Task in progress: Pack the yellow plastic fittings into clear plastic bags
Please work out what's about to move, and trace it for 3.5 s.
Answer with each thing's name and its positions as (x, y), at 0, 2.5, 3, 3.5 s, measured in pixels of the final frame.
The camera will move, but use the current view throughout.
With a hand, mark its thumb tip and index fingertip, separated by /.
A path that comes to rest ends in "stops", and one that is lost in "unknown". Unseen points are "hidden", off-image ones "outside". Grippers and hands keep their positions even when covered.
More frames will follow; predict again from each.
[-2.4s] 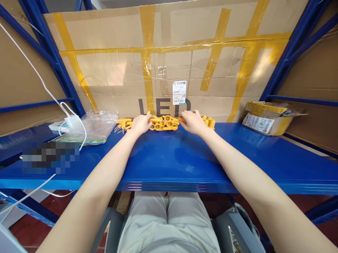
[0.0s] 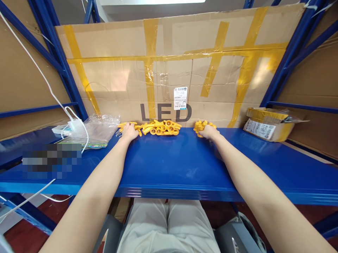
left hand: (136, 130)/(136, 125) (134, 141)/(134, 136) (132, 129)/(128, 125) (134, 128)/(134, 129)
right hand: (198, 133)/(201, 132) (174, 135)/(171, 130) (175, 134)/(172, 133) (176, 134)/(174, 134)

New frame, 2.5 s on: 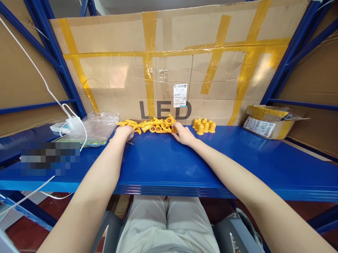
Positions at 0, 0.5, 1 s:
left hand: (134, 139)/(133, 134) (131, 127)/(127, 123) (134, 125)/(134, 127)

